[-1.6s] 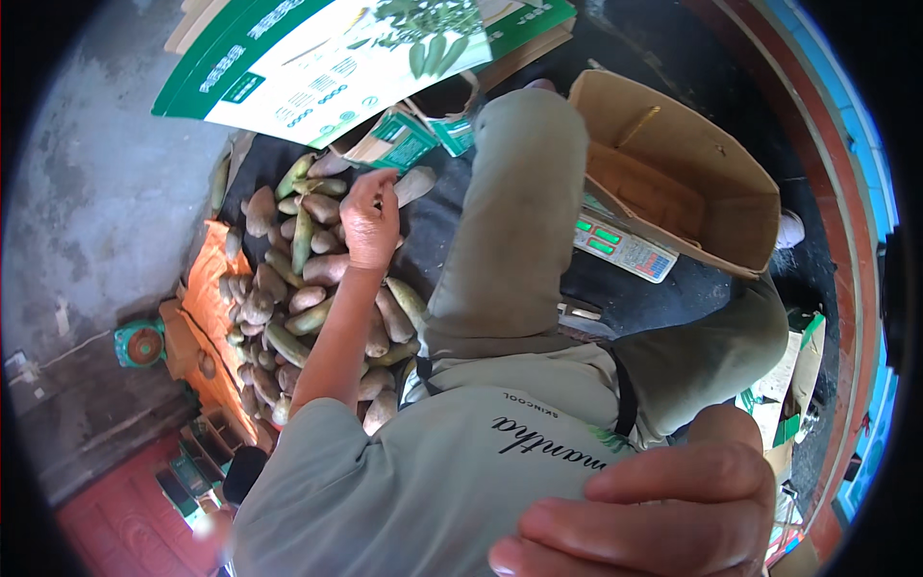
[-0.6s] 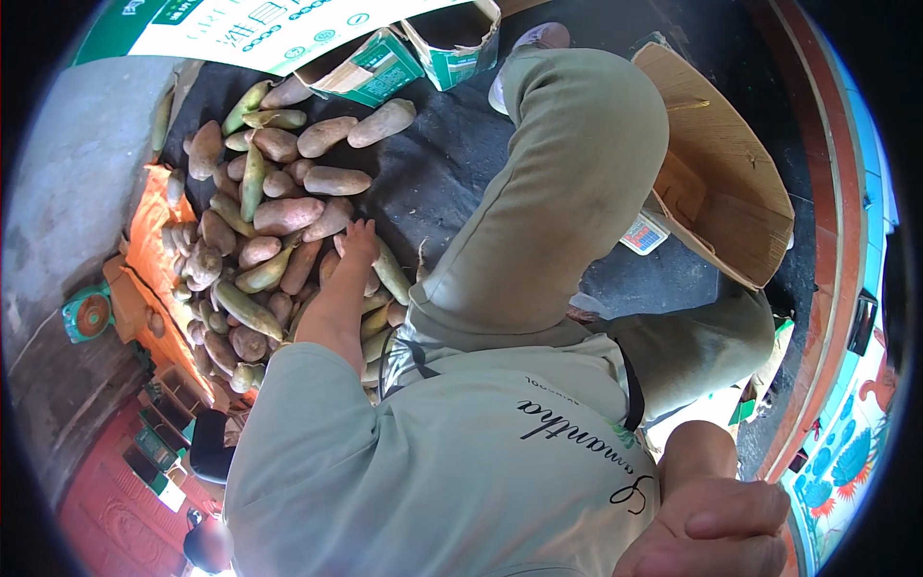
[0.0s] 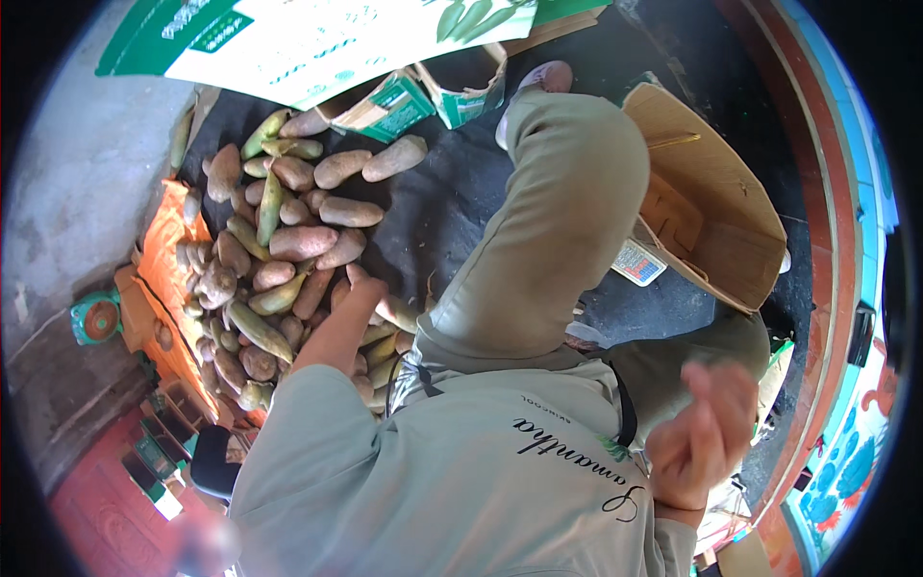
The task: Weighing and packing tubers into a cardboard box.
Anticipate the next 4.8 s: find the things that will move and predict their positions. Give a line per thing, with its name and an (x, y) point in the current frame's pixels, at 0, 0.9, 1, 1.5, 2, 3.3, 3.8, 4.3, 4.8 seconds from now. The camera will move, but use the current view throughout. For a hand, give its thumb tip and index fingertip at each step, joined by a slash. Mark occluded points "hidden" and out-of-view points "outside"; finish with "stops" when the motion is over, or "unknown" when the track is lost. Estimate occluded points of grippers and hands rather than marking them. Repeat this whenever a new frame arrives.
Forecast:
long green radish: (395, 310) (492, 68) (634, 82) (715, 235) hidden hidden hidden hidden (657, 193)
left hand: (390, 298)/(382, 283) (354, 149)/(315, 135) (443, 120)/(397, 93) (671, 202)/(659, 167) (684, 228)/(683, 217) (412, 323)/(406, 298) (435, 331)/(445, 305) (437, 323)/(441, 316) (412, 293)/(391, 279)
right hand: (686, 411)/(709, 404) (694, 259)/(694, 257) (694, 259)/(693, 256) (692, 260)/(694, 258) (691, 260)/(697, 257) (698, 265)/(711, 258) stops

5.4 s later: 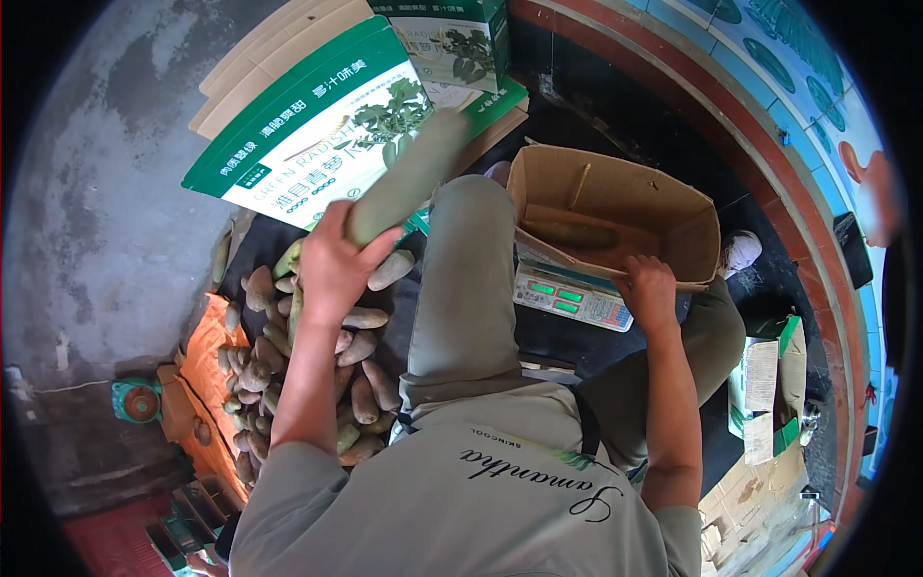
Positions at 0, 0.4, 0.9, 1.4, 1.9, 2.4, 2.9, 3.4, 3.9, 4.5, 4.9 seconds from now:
thick green radish: (407, 179) (614, 229) (578, 225) stops
reddish oblong sweet potato: (381, 384) (381, 384) (381, 384) (381, 384) (381, 384) (381, 384) (393, 389) (387, 396) (360, 289) (582, 210) (586, 248)
left hand: (403, 234)/(366, 213) (596, 251)/(594, 212) (556, 216)/(561, 198) (381, 331)/(378, 328) (402, 393)/(384, 372) (400, 379)/(383, 363) (398, 366)/(395, 359) (405, 380)/(398, 376) (355, 309)/(339, 314) (566, 226)/(545, 190) (582, 229)/(586, 195)
right hand: (623, 284)/(631, 271) (622, 285)/(629, 274) (621, 281)/(626, 272) (625, 280)/(630, 269) (631, 280)/(635, 265) (635, 281)/(640, 266) (630, 283)/(638, 268) (622, 286)/(631, 273) (611, 286)/(621, 276) (607, 284)/(614, 279) (606, 281)/(613, 276)

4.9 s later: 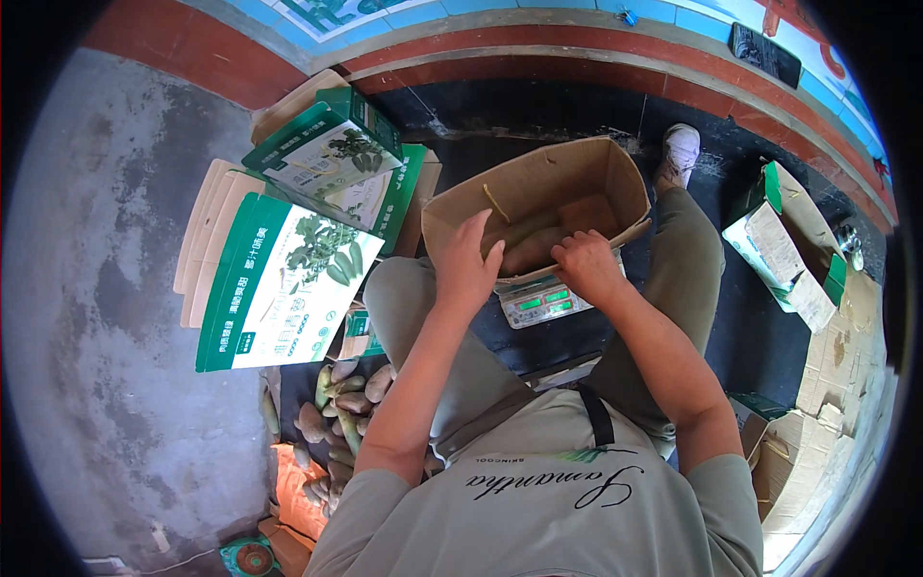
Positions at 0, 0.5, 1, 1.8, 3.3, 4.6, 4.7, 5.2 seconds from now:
left hand: (500, 247)/(485, 217) (433, 378)/(435, 365) (461, 408)/(462, 396) (465, 382)/(471, 375) (459, 377)/(465, 373) stops
right hand: (562, 270)/(565, 263) (563, 277)/(564, 267) (520, 393)/(518, 382) (477, 498)/(456, 497) (470, 496)/(438, 485) (484, 485)/(467, 483) (482, 485)/(460, 481) (454, 496)/(414, 485)

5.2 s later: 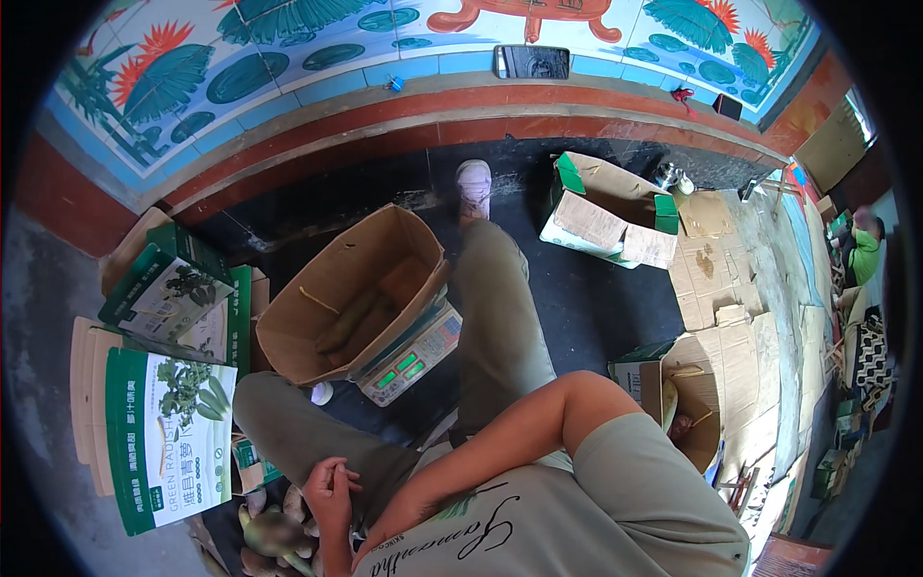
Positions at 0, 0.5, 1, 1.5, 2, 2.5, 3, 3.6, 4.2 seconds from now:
left hand: (342, 465)/(347, 460) (344, 467)/(349, 463) (344, 465)/(348, 461) (348, 466)/(352, 461) (348, 464)/(351, 458) (311, 493)/(316, 488) (427, 541)/(422, 538) (473, 535)/(463, 529) (477, 519)/(473, 512)
right hand: (398, 568)/(361, 575) (403, 544)/(391, 548) (404, 557)/(371, 562) (403, 547)/(367, 547) (410, 446)/(383, 438) (418, 346)/(398, 340) (472, 314)/(467, 305) (494, 234)/(498, 225) (515, 216)/(518, 210)

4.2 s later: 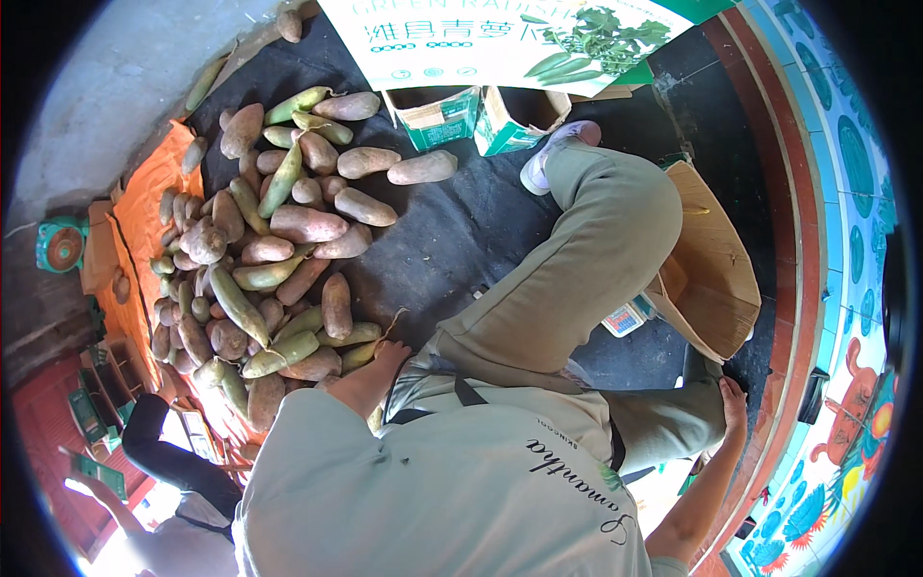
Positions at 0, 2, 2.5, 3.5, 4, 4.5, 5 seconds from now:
tapered orange-brown sweet potato: (394, 358) (679, 248) (668, 244) stops
short brown sweet potato: (336, 304) hidden hidden (318, 308) (358, 288) (367, 274) (367, 274)
left hand: (404, 363)/(409, 355) (717, 269)/(739, 247) (439, 224)/(438, 214) (342, 319)/(318, 318) (381, 286)/(381, 295) (339, 231)/(336, 215) (336, 234)/(330, 221)
right hand: (724, 381)/(724, 378) (710, 337)/(718, 331) (715, 339)/(720, 332) (718, 337)/(720, 333) (721, 342)/(722, 338) stops

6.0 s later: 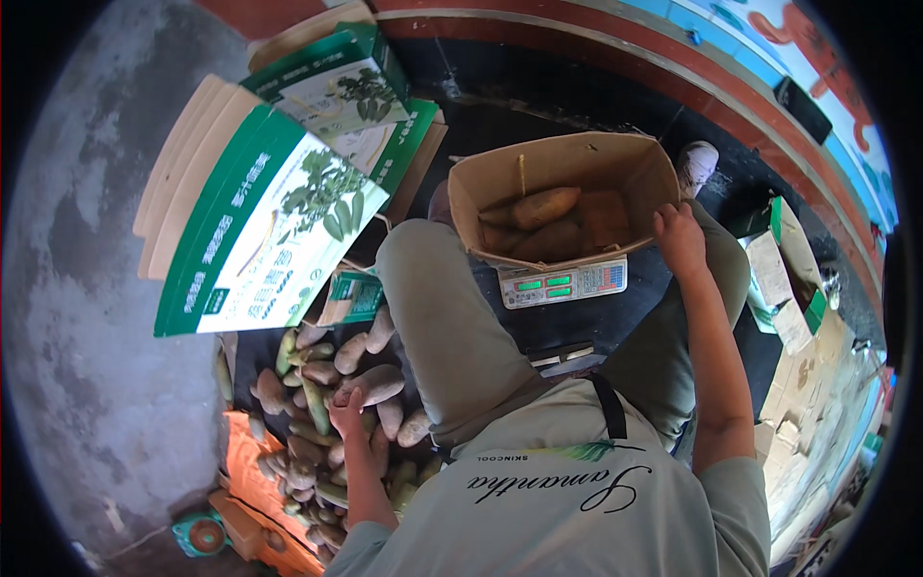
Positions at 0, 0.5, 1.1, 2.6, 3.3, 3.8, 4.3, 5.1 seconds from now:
large pink sweet potato: (369, 388) (312, 231) (602, 209) (599, 234) stops
short brown sweet potato: (414, 427) (414, 427) (414, 427) (414, 427) (414, 427) (417, 444) (425, 439) (409, 371)
left hand: (361, 389)/(344, 392) (261, 279)/(244, 260) (584, 197)/(559, 186) (393, 376)/(392, 376) (437, 410)/(428, 407) (451, 436)/(447, 421) (454, 439)/(442, 422) (442, 378)/(413, 379)
right hand: (660, 215)/(666, 216) (650, 218)/(659, 219) (641, 222)/(651, 223) (660, 219)/(665, 215) (682, 212)/(684, 207) (688, 207)/(689, 205) (690, 206)/(692, 203) (682, 208)/(683, 205)

